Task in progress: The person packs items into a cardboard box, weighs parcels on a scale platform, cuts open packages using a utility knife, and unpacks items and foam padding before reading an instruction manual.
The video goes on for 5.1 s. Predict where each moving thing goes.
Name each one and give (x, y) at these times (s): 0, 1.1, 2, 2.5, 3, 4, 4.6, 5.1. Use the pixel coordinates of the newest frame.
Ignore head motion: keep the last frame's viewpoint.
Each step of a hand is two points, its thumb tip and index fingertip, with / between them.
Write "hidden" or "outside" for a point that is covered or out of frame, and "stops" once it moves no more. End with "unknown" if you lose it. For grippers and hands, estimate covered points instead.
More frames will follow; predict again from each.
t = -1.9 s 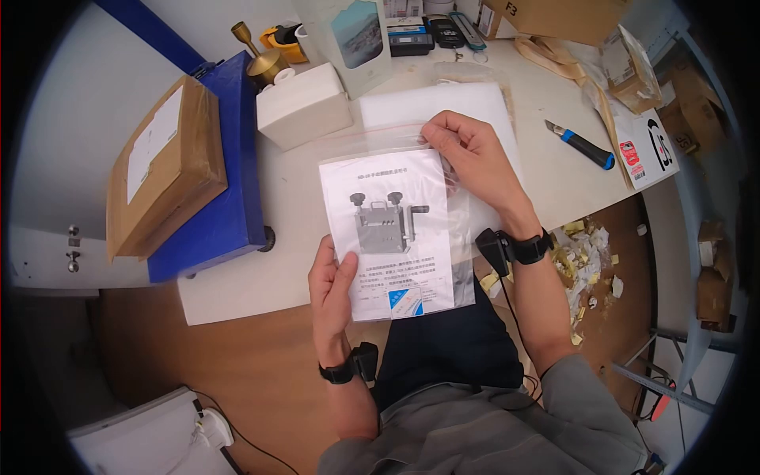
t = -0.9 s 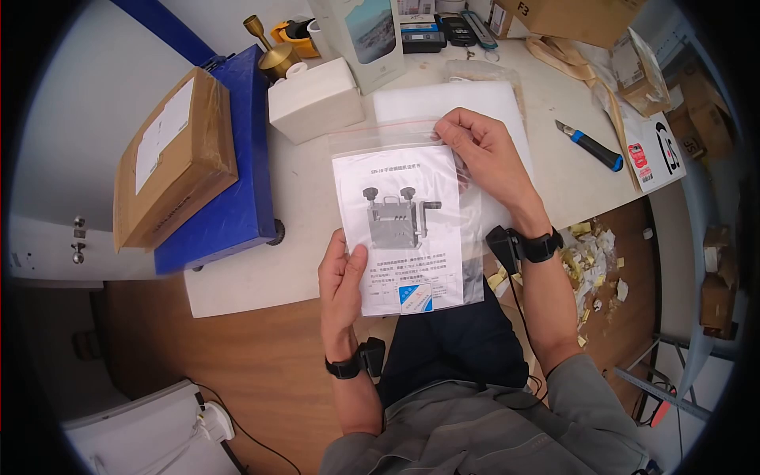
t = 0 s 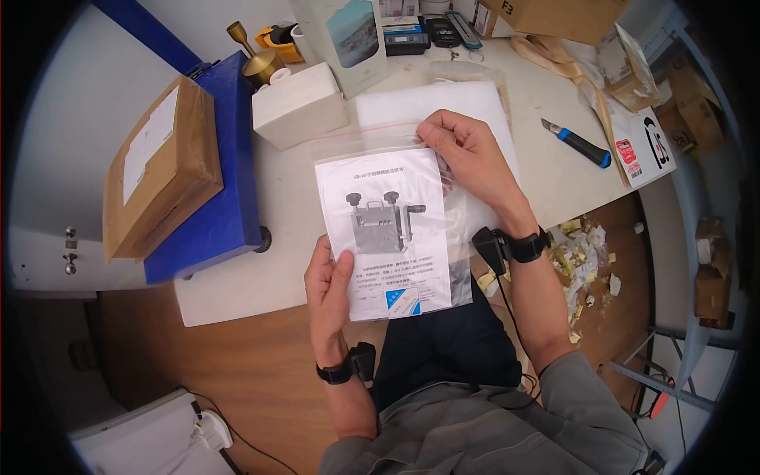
instruction manual in clear bag: (389, 228) (388, 227) (388, 226) (386, 222) (565, 156) (546, 102) stops
white foam sheet: (422, 102) (422, 102) (422, 102) (422, 102) (422, 102) (434, 214) (429, 203) (412, 164)
labeled flat cardboard box: (163, 166) (163, 166) (163, 166) (163, 166) (163, 166) (163, 166) (160, 173) (171, 186)
left hand: (346, 250)/(349, 229) (345, 250)/(349, 230) (345, 250)/(350, 230) (342, 249)/(346, 227) (393, 223)/(347, 192) (290, 311)/(260, 291) (119, 257)/(121, 249) (149, 280)/(132, 274)
right hand: (422, 130)/(418, 143) (422, 130)/(417, 145) (422, 129)/(418, 143) (440, 121)/(435, 142) (612, 99)/(610, 103) (496, 221)/(491, 185) (482, 205)/(484, 175) (495, 211)/(516, 168)

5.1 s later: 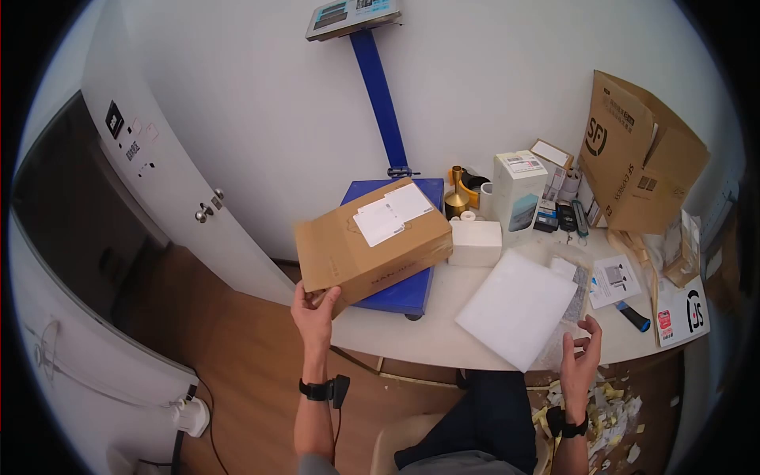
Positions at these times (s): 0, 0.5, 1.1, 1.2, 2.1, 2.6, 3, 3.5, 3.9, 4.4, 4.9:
labeled flat cardboard box: (374, 243) (425, 265) (433, 266) (435, 265) (411, 280) (425, 373) (447, 393) (461, 391) (441, 371) (429, 353) (422, 351)
crumpled clear plastic padding: hidden hidden hidden hidden hidden hidden hidden hidden (626, 386) (678, 284) (646, 268)
left hand: (338, 288)/(320, 275) (421, 354)/(409, 331) (397, 321)/(393, 287) (407, 330)/(404, 298) (340, 276)/(333, 270) (344, 410)/(351, 397) (355, 416)/(363, 402) (369, 407)/(377, 392) (352, 390)/(361, 376) (346, 389)/(350, 372) (329, 397)/(334, 380)
right hand: (563, 338)/(581, 317) (461, 346)/(488, 308) (450, 352)/(459, 331) (444, 342)/(463, 310) (463, 287)/(477, 254) (477, 392)/(468, 363) (515, 417)/(512, 380) (530, 441)/(530, 410) (583, 427)/(593, 381) (673, 325)/(681, 309) (639, 302)/(659, 282)

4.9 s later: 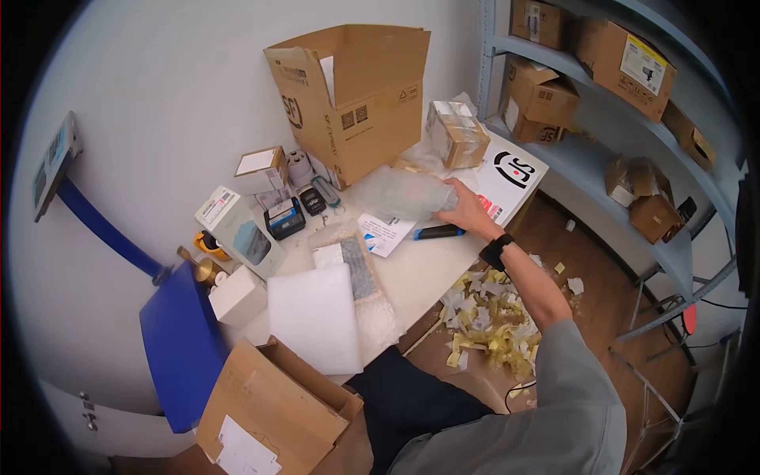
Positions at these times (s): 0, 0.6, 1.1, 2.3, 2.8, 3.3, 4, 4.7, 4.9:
white foam sheet: (315, 317) (311, 322) (342, 263) (424, 340) (391, 348) (401, 349) (369, 377) (398, 365) (390, 379)
labeled flat cardboard box: (278, 413) (289, 425) (290, 432) (302, 401) (308, 422) (309, 420) (254, 449) (300, 427) (291, 440)
left hand: outside outside outside (266, 464)/(267, 442) (273, 468)/(274, 446) (267, 469)/(266, 447) outside/(267, 468) (263, 473)/(265, 451) (262, 474)/(265, 453)
right hand: (434, 216)/(445, 182) (350, 290)/(364, 252) (406, 282)/(401, 263) (495, 365)/(475, 329) (454, 352)/(440, 329) (460, 381)/(461, 345) (451, 417)/(461, 371) (457, 398)/(441, 381) (452, 404)/(440, 389)

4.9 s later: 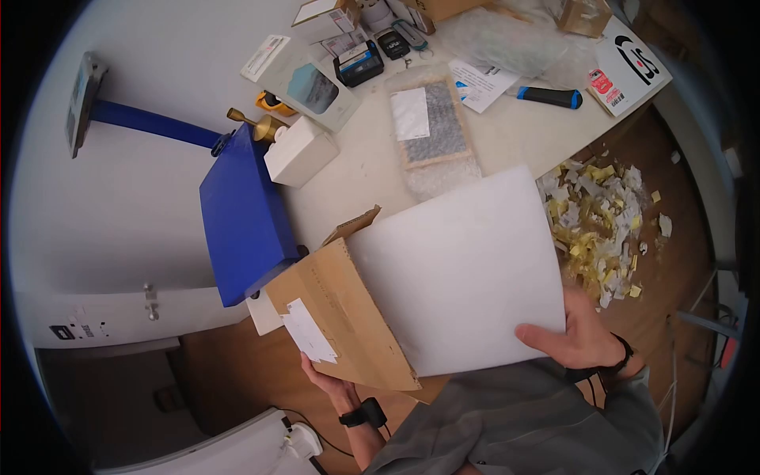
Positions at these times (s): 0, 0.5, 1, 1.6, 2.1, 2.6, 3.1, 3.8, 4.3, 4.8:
white foam sheet: (460, 275) (487, 262) (488, 285) (475, 262) (472, 248) (454, 280) stops
labeled flat cardboard box: (340, 316) (366, 295) (381, 305) (390, 280) (379, 262) (363, 264) (358, 264) stops
bubble-wrapped dark panel: (430, 123) (430, 123) (430, 123) (430, 123) (430, 123) (430, 123) (418, 123) (519, 205) (479, 249) (522, 259)
left hand: (300, 353)/(309, 328) (302, 353)/(310, 329) (308, 351)/(317, 328) (305, 337)/(320, 311) (474, 319)/(427, 269) (419, 306)/(410, 295) (433, 299)/(424, 299) (429, 290)/(418, 283) (429, 291)/(418, 282) (431, 291)/(420, 288)
right hand: (523, 332)/(515, 304) (518, 274)/(508, 243) (501, 289)/(488, 271) (461, 275)/(474, 272) (452, 254)/(471, 256) (480, 172)/(500, 174) (430, 147)/(450, 151) (501, 255)/(519, 225) (505, 296)/(501, 250) (552, 292)/(545, 221)

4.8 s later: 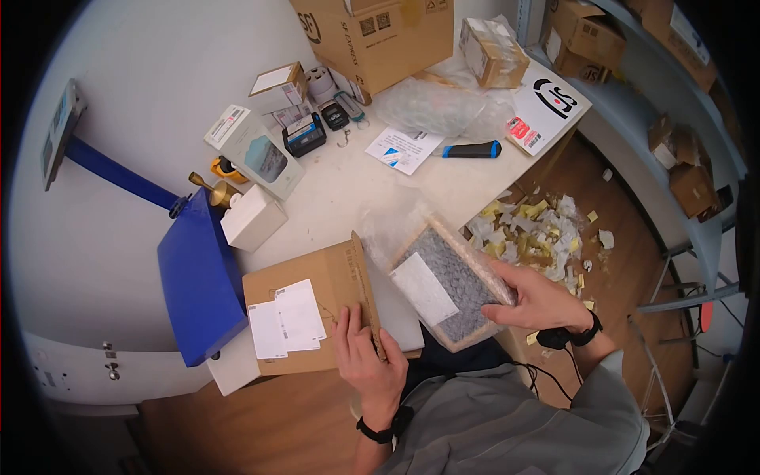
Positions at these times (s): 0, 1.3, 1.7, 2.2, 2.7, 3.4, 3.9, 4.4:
white foam sheet: (398, 318) (398, 318) (398, 318) (398, 318) hidden hidden hidden (320, 348)
labeled flat cardboard box: (311, 309) (310, 308) (309, 307) (317, 306) (336, 297) (326, 297) (333, 295) (306, 338)
bubble-wrapped dark panel: (446, 283) (414, 292) (402, 295) (393, 275) (401, 257) (390, 272) (339, 303) (290, 331)
left hand: (380, 331)/(370, 329) (384, 332)/(372, 318) (386, 329)/(380, 327) (401, 330)/(386, 321) (275, 346)/(253, 328) (273, 355)/(262, 332) (267, 353)/(261, 332) (261, 377)/(263, 363)
right hand: (486, 312)/(471, 255) (420, 266)/(404, 252) (426, 279)/(416, 263) (384, 268)/(381, 260) (408, 293)/(412, 254) (387, 269)/(371, 259) (403, 248)/(407, 214) (343, 271)/(331, 258)

